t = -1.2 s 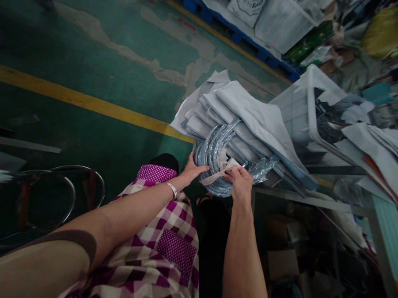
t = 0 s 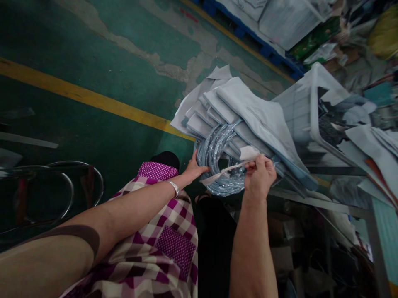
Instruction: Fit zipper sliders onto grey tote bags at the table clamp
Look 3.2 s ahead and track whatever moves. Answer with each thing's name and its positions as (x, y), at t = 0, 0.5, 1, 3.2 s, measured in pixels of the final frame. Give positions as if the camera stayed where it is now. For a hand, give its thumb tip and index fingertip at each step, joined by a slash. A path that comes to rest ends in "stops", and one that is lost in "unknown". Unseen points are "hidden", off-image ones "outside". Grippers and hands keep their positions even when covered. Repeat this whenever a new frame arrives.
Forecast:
white cloth tie strip: (231, 167) (225, 162) (220, 172) (230, 190)
left hand: (210, 169)/(197, 151) (209, 169)/(198, 151) (208, 169)/(198, 152) (216, 169)/(207, 153)
right hand: (260, 156)/(255, 163) (221, 172)/(224, 162) (234, 168)/(233, 159) (206, 201)/(208, 199)

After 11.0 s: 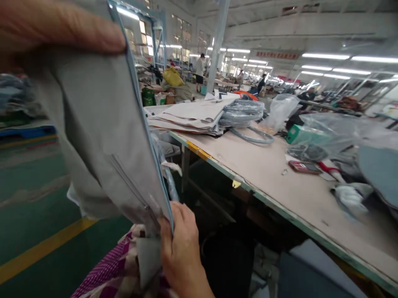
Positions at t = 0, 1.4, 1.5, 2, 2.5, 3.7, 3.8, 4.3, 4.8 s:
grey tote bag panel with zip pocket: (106, 141) (149, 210) (157, 202) (172, 175) (165, 183) (157, 214) stops
small metal zipper slider: hidden hidden hidden hidden (276, 200) (224, 190) (224, 190) (225, 188) (235, 184)
right hand: (164, 220)/(160, 205) (194, 284)/(195, 266) (247, 229)/(245, 231) (276, 166)/(279, 169) (273, 184)/(279, 189) (225, 185)/(231, 185) (224, 183)/(231, 185) (225, 183)/(232, 184) (233, 194)/(245, 182)

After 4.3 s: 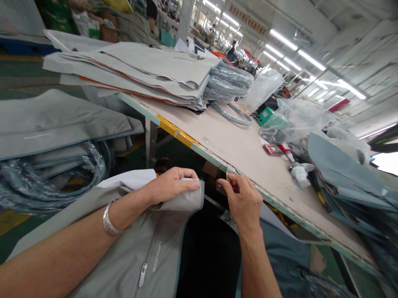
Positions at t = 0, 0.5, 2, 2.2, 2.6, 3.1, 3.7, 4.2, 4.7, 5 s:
grey tote bag panel with zip pocket: (127, 252) (122, 253) (117, 194) (107, 210) outside outside outside outside outside outside
plain grey tote bag panel: (155, 65) (155, 65) (248, 59) (252, 78) (271, 174) hidden outside outside outside outside
small metal zipper slider: (220, 185) (229, 177) stops
left hand: (203, 185)/(196, 190) (199, 187)/(194, 190) (188, 181)/(186, 182) (187, 184)/(187, 183) (183, 196)/(183, 193) (193, 264)/(193, 235) (243, 267)/(245, 247) (243, 240)/(231, 235) (233, 238)/(226, 241) (228, 237)/(220, 242)
right hand: (221, 179)/(227, 179) (230, 192)/(242, 176) outside unknown

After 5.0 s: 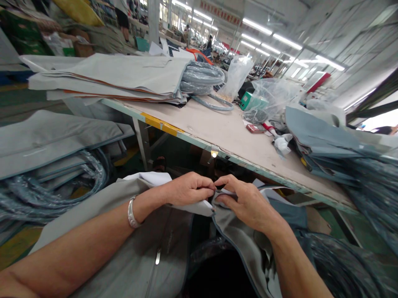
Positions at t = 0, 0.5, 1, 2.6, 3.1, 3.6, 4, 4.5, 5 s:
grey tote bag panel with zip pocket: (134, 252) (139, 250) (150, 238) (130, 255) outside (97, 247) (142, 221) (162, 184) (164, 182)
plain grey tote bag panel: (247, 242) (247, 241) (257, 243) (264, 245) (292, 282) outside (257, 220) (231, 182) (229, 182)
left hand: (214, 195)/(209, 202) (210, 193)/(211, 200) (215, 187)/(211, 193) (207, 192)/(203, 196) outside/(113, 71) unknown
right hand: (220, 196)/(215, 186) (221, 196)/(216, 186) (261, 229)/(255, 207) (249, 192)/(246, 199) unknown

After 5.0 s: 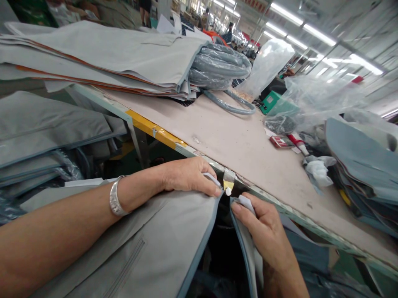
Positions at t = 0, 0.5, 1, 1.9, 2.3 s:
grey tote bag panel with zip pocket: (140, 247) (145, 244) (147, 244) (148, 241) (151, 241)

